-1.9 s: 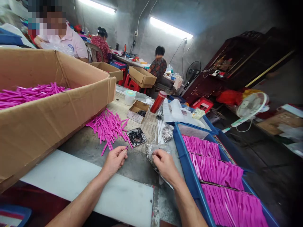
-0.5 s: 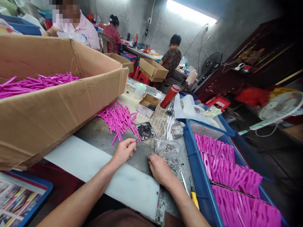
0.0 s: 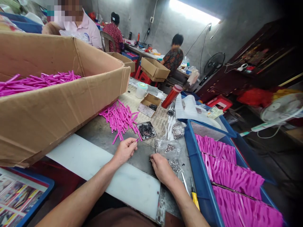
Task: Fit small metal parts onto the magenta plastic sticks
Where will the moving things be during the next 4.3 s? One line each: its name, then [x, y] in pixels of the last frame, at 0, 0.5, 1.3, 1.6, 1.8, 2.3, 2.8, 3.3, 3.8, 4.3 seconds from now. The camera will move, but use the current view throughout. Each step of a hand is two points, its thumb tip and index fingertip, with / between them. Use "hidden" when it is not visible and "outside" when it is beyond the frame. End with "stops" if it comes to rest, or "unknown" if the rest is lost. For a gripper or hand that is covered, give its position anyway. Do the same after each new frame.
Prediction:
magenta plastic stick: [137, 141] [137, 141] [140, 143] [147, 147] [151, 153] [156, 156] stops
left hand: [138, 143]/[138, 145] [138, 143]/[138, 145] [141, 147]/[142, 141] [145, 152]/[148, 146] [150, 158]/[154, 151] [153, 161]/[159, 155] [154, 162]/[158, 155] [155, 163]/[159, 156] stops
right hand: [152, 159]/[149, 160] [152, 159]/[149, 162] [153, 156]/[152, 158] [156, 154]/[156, 155] [158, 154]/[158, 156] [161, 156]/[159, 158] [158, 156]/[156, 156] [160, 156]/[155, 160] stops

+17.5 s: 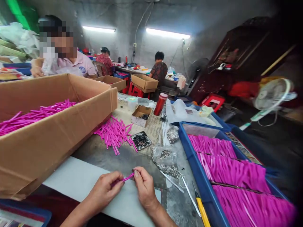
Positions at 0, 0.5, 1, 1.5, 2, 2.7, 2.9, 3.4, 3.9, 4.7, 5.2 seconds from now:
magenta plastic stick: [126, 178] [130, 166] [129, 164] [128, 165] [127, 165] [126, 166] [126, 166] [126, 165] [125, 160] [123, 161] [121, 160]
left hand: [122, 181]/[121, 186] [131, 165]/[131, 163] [132, 158]/[132, 157] [132, 160]/[133, 158] [131, 160]/[134, 159] [131, 160]/[133, 158] [131, 160]/[133, 158] [131, 160]/[133, 158] [129, 160]/[132, 161] [130, 162]/[127, 166] [128, 161]/[126, 165]
right hand: [137, 172]/[133, 171] [140, 174]/[138, 173] [152, 149]/[149, 148] [144, 143]/[143, 145] [145, 145]/[143, 146] [144, 143]/[144, 145] [145, 143]/[144, 145] [144, 145]/[144, 146] [142, 146]/[141, 148] [134, 162]/[135, 166] [131, 164]/[133, 167]

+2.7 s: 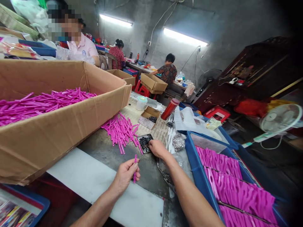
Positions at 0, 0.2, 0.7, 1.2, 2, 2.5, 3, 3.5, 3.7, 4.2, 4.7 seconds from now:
magenta plastic stick: [135, 168] [135, 168] [135, 168] [134, 162] [132, 163] [131, 162] [134, 163] [138, 163] [139, 163] [140, 165] [141, 166]
left hand: [140, 163]/[140, 161] [140, 163]/[140, 160] [140, 163]/[140, 161] [138, 163]/[139, 163] [139, 165]/[135, 169] [137, 164]/[134, 167] [139, 164]/[137, 169] [141, 166]/[141, 170] [140, 166]/[142, 170] [142, 168]/[144, 172] [143, 168]/[144, 174]
right hand: [151, 146]/[149, 147] [151, 146]/[150, 147] [150, 147]/[149, 148] [149, 149]/[148, 151] [142, 166]/[143, 169] [139, 167]/[140, 170] [143, 163]/[143, 167] [143, 163]/[144, 167] [143, 162]/[144, 166] [144, 163]/[145, 167] [146, 162]/[147, 166]

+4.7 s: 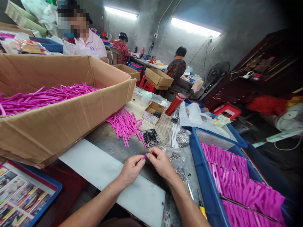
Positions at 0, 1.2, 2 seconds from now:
left hand: [145, 160]/[147, 166] [145, 159]/[146, 157] [147, 160]/[146, 157]
right hand: [149, 154]/[150, 158] [173, 156]/[171, 156] [174, 155]/[171, 156]

